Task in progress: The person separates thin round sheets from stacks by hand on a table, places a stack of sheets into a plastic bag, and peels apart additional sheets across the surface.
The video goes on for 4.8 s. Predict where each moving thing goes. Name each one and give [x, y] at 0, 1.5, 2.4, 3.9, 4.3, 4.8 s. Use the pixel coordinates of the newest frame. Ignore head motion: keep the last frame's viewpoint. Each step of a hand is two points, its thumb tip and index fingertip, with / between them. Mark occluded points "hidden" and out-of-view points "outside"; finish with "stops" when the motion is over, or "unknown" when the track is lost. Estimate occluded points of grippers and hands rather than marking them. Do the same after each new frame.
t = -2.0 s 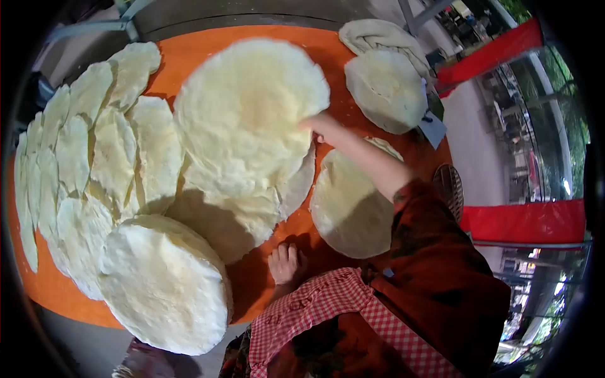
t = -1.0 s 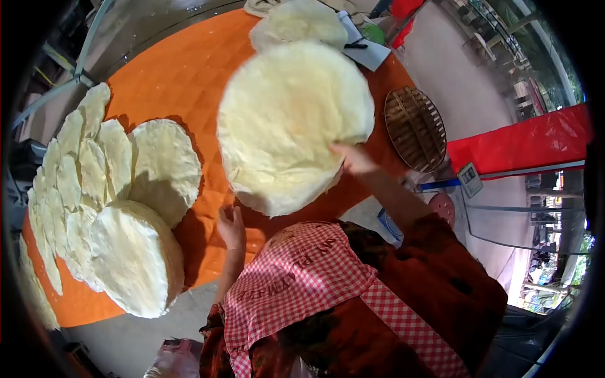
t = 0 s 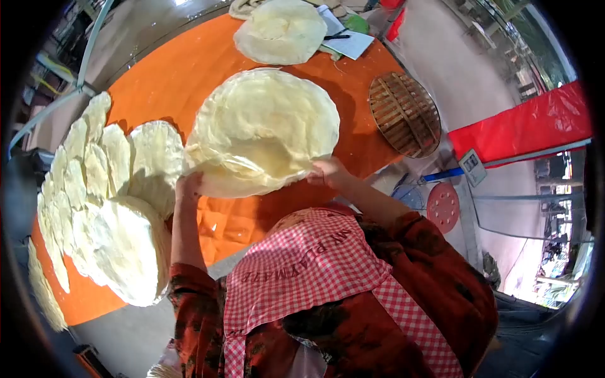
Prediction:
stack of thin round sheets: [265, 132] [239, 135] [242, 130] [237, 141] [257, 132] [259, 130]
left hand: [200, 172]/[198, 170] [234, 173]/[236, 173] [236, 175]/[237, 174] [238, 186]/[240, 184] [255, 182]/[257, 180] [253, 175]/[257, 176]
right hand: [313, 158]/[311, 165] [257, 162]/[247, 155] [258, 135]/[235, 128] [245, 82]/[237, 84] [296, 141]/[290, 146] [296, 151]/[286, 146]

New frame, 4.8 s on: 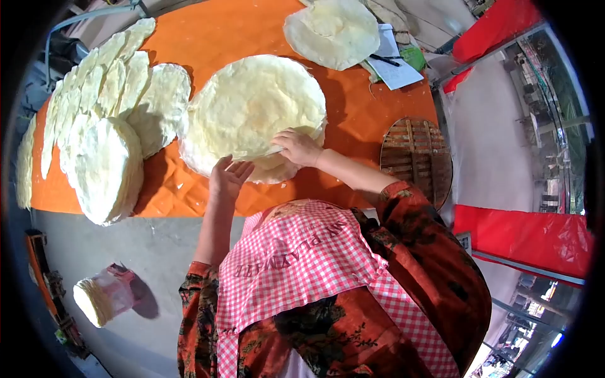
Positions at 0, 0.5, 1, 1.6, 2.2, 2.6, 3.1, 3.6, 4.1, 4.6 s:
stack of thin round sheets: [255, 116] [251, 116] [246, 118] [240, 119] [232, 121] [239, 118] [234, 119] [213, 128] [218, 125] [221, 121]
left hand: [228, 156]/[234, 158] [225, 155]/[233, 153] [247, 164]/[249, 156] [234, 153]/[236, 148] [236, 166]/[238, 162] [236, 166]/[241, 160] [237, 163]/[243, 160] [204, 174]/[204, 175] [206, 176]/[206, 174] [205, 175]/[209, 167]
right hand: [281, 152]/[275, 143] [279, 153]/[271, 136] [274, 132]/[265, 127] [258, 134]/[257, 139] outside [268, 137]/[264, 138] [251, 164]/[246, 148] [218, 66]/[205, 64] [232, 123]/[221, 122] [246, 146]/[235, 140]

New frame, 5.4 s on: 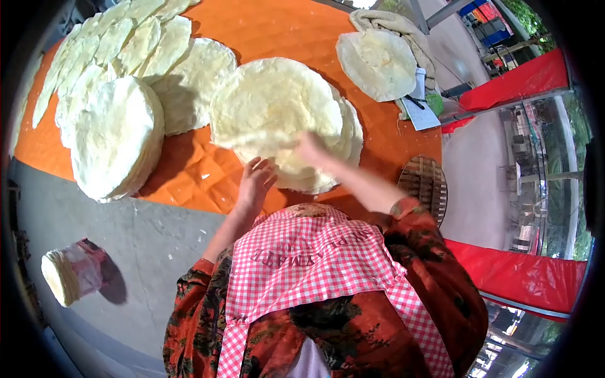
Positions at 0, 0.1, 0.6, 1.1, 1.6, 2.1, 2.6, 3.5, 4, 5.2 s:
stack of thin round sheets: [284, 121] [291, 127] [295, 121] [300, 122] [300, 123] [309, 122] [305, 129] [304, 130] [302, 129] [306, 100]
left hand: [263, 166]/[261, 158] [269, 167]/[262, 157] [266, 178]/[265, 173] [273, 173]/[274, 166] [271, 171]/[276, 164] [262, 184]/[260, 181] [256, 171]/[257, 170] [250, 163]/[258, 158] [262, 168]/[257, 159] [268, 166]/[260, 159]
right hand: [299, 150]/[295, 153] [309, 93]/[304, 91] [316, 145]/[304, 141] [315, 154]/[305, 149] [309, 171]/[304, 152] [344, 118]/[329, 108] [320, 161]/[313, 155] [318, 154]/[321, 151] [323, 146]/[323, 142] [360, 44]/[359, 39]

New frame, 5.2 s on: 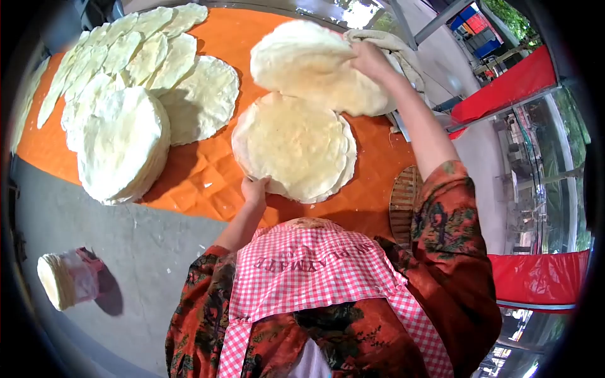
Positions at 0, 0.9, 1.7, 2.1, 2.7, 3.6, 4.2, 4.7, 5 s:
stack of thin round sheets: [302, 113] [293, 139] [293, 143] [293, 145] [292, 141] [270, 101] [279, 140] [278, 133] [128, 94]
left hand: [268, 176]/[260, 170] [264, 175]/[269, 171] [257, 167]/[255, 158] [259, 175]/[256, 161] [265, 170]/[258, 154] [198, 141]/[227, 130] [234, 160]/[237, 155] [225, 141]/[226, 134] [77, 128]/[84, 123]
right hand: [349, 61]/[348, 56] [289, 185]/[286, 169] [296, 195]/[287, 183] [322, 96]/[329, 88] [278, 123]/[286, 110] [353, 91]/[343, 80] [329, 133]/[326, 138] [328, 122]/[330, 108] [192, 58]/[203, 43]

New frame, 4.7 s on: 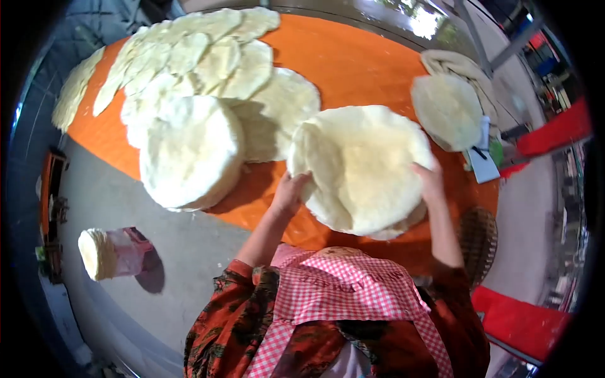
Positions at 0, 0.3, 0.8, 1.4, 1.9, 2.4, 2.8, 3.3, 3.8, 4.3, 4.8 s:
stack of thin round sheets: [361, 170] [200, 121] [173, 157] [175, 156] [183, 152] [186, 150] stops
thin round pale sheet: [402, 227] [402, 227] [402, 227] [402, 227] [402, 227] [402, 227] [374, 179] [385, 182] [396, 175] [382, 183] [369, 172]
left hand: [307, 173]/[308, 164] [141, 147]/[149, 141] [143, 198]/[141, 189] [142, 196]/[143, 195] [129, 186]/[118, 176] [165, 167]/[155, 150] [215, 192]/[219, 191] [342, 205]/[343, 199] [348, 212]/[352, 215] [346, 214]/[348, 216] [317, 186]/[322, 185]
right hand: [412, 166]/[415, 148] [282, 93]/[292, 72] [215, 136]/[222, 124] [214, 137]/[221, 124] [221, 128]/[233, 112] [208, 132]/[214, 112] [345, 222]/[356, 206] [370, 207]/[370, 203] [376, 204]/[378, 200] [349, 226]/[357, 209] [379, 174]/[379, 177]

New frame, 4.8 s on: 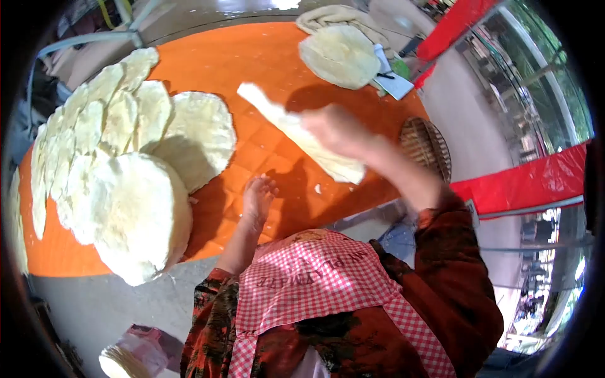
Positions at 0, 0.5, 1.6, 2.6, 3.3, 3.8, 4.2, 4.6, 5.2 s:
thin round pale sheet: [301, 132] [106, 175] [136, 218] stops
thin round layered sheets: [195, 138] [195, 138] [199, 138] [267, 136] [264, 140] [259, 145] [255, 148] [237, 109] [249, 160]
left hand: [262, 176]/[266, 173] [89, 256]/[86, 245] [201, 242]/[199, 239] [232, 171]/[241, 167] [235, 191]/[241, 191] [238, 193]/[242, 190] [239, 190]/[243, 186] [210, 188]/[224, 179] [215, 187]/[223, 179]
right hand: [310, 127]/[312, 130] [94, 97]/[89, 91] [224, 128]/[233, 125] [253, 176]/[254, 158] [305, 38]/[308, 44] [249, 176]/[248, 170] [254, 191]/[244, 181] [226, 79]/[223, 66] [292, 140]/[286, 141]

